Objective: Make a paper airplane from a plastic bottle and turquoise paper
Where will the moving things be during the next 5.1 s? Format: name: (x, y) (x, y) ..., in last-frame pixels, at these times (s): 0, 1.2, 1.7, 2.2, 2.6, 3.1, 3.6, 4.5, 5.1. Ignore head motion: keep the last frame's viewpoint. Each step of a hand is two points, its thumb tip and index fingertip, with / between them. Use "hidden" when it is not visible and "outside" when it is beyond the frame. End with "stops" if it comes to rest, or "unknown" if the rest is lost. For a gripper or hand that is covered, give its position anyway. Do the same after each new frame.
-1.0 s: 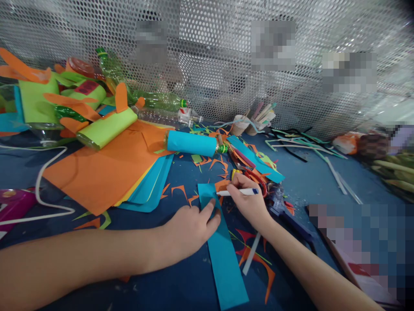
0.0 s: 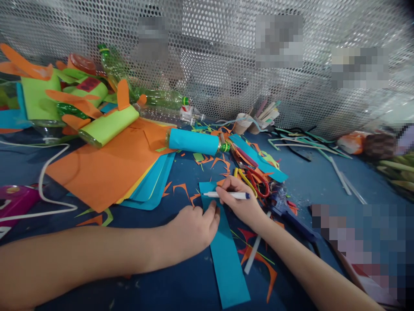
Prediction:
turquoise paper strip: (223, 244) (224, 244) (223, 244) (213, 223) (214, 224) (214, 224) (214, 224) (214, 224) (206, 212)
white marker with blue end: (228, 195) (241, 189) (241, 189) (237, 172) (228, 186) (221, 178) (213, 183) (229, 167) hidden
left hand: (208, 223)/(219, 210) (207, 222)/(218, 212) (207, 222)/(218, 212) (210, 181)/(210, 181) (201, 177)/(205, 176) (199, 183)/(208, 167) (194, 155)/(204, 156) (204, 168)/(205, 162) (214, 197)/(208, 176)
right hand: (217, 188)/(225, 194) (234, 178)/(242, 189) (232, 179)/(243, 191) (246, 170)/(244, 175) (232, 178)/(238, 189) (235, 173)/(227, 177) (219, 184)/(210, 183) (241, 170)/(233, 164) (244, 175)/(245, 170)

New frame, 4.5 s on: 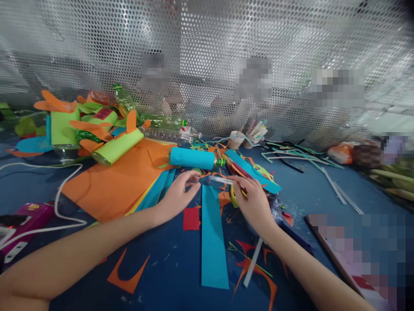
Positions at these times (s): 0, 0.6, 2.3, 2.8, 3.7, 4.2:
turquoise paper strip: (213, 235) (205, 224) (199, 196) (200, 200) (208, 205) (210, 206)
white marker with blue end: (224, 181) hidden (234, 179) stops
scissors with yellow and red handles: (235, 187) (237, 185) (227, 202) (226, 202) (227, 201) (226, 199)
left hand: (201, 182)/(202, 177) (212, 210)/(206, 189) (206, 166)/(207, 169) (207, 169)/(205, 168) (209, 173)/(210, 173) (209, 174)/(210, 175)
right hand: (235, 183)/(228, 178) (239, 187)/(241, 183) (224, 204)/(221, 219) (221, 210)/(223, 218) (221, 204)/(224, 216) (220, 203)/(223, 216)

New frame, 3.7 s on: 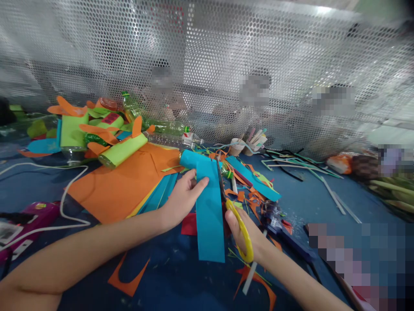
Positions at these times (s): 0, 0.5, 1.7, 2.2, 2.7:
turquoise paper strip: (209, 209) (211, 210) (198, 203) (190, 193) (190, 191)
left hand: (210, 178)/(211, 178) (210, 179)/(211, 180) (208, 174)/(208, 176) (202, 168)/(198, 163) (202, 168)/(198, 161)
right hand: (222, 208)/(224, 221) (220, 208)/(223, 221) (221, 205)/(231, 221) (223, 205)/(234, 221) (224, 204)/(235, 219)

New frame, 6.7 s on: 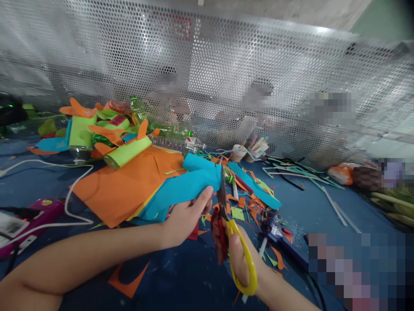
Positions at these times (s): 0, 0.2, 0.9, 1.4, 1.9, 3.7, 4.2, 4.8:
turquoise paper strip: (182, 190) (181, 190) (179, 183) (179, 172) (180, 166) (189, 163) (190, 164) (192, 164)
scissors with yellow and red handles: (227, 223) (227, 223) (228, 220) (228, 217) (228, 217) (230, 216) stops
left hand: (210, 189)/(207, 210) (209, 187)/(205, 208) (207, 181)/(203, 200) (200, 174)/(206, 183) (199, 171)/(200, 188) (207, 176)/(199, 190) (208, 179)/(193, 192) (208, 176)/(203, 188)

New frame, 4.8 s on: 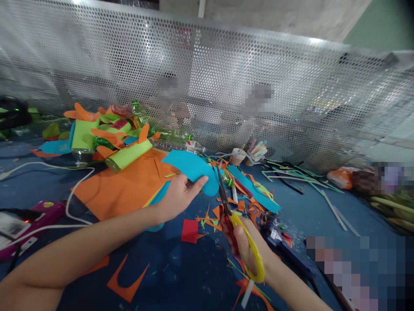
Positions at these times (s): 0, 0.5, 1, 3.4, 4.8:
turquoise paper strip: (192, 167) (194, 160) (195, 161) (202, 214) (202, 215)
left hand: (208, 179)/(203, 190) (205, 173)/(200, 173) (204, 173)/(199, 173) (210, 179)/(206, 192) (210, 181)/(203, 195)
right hand: (232, 223)/(226, 235) (229, 223)/(231, 237) (230, 224)/(231, 237) (224, 225)/(222, 243) (223, 219)/(229, 240)

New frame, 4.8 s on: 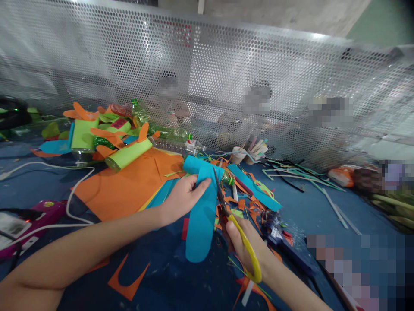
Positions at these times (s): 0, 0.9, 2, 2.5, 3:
turquoise paper strip: (202, 213) (217, 219) hidden (204, 207) (192, 203)
left hand: (211, 180)/(203, 194) (212, 182)/(209, 199) unknown

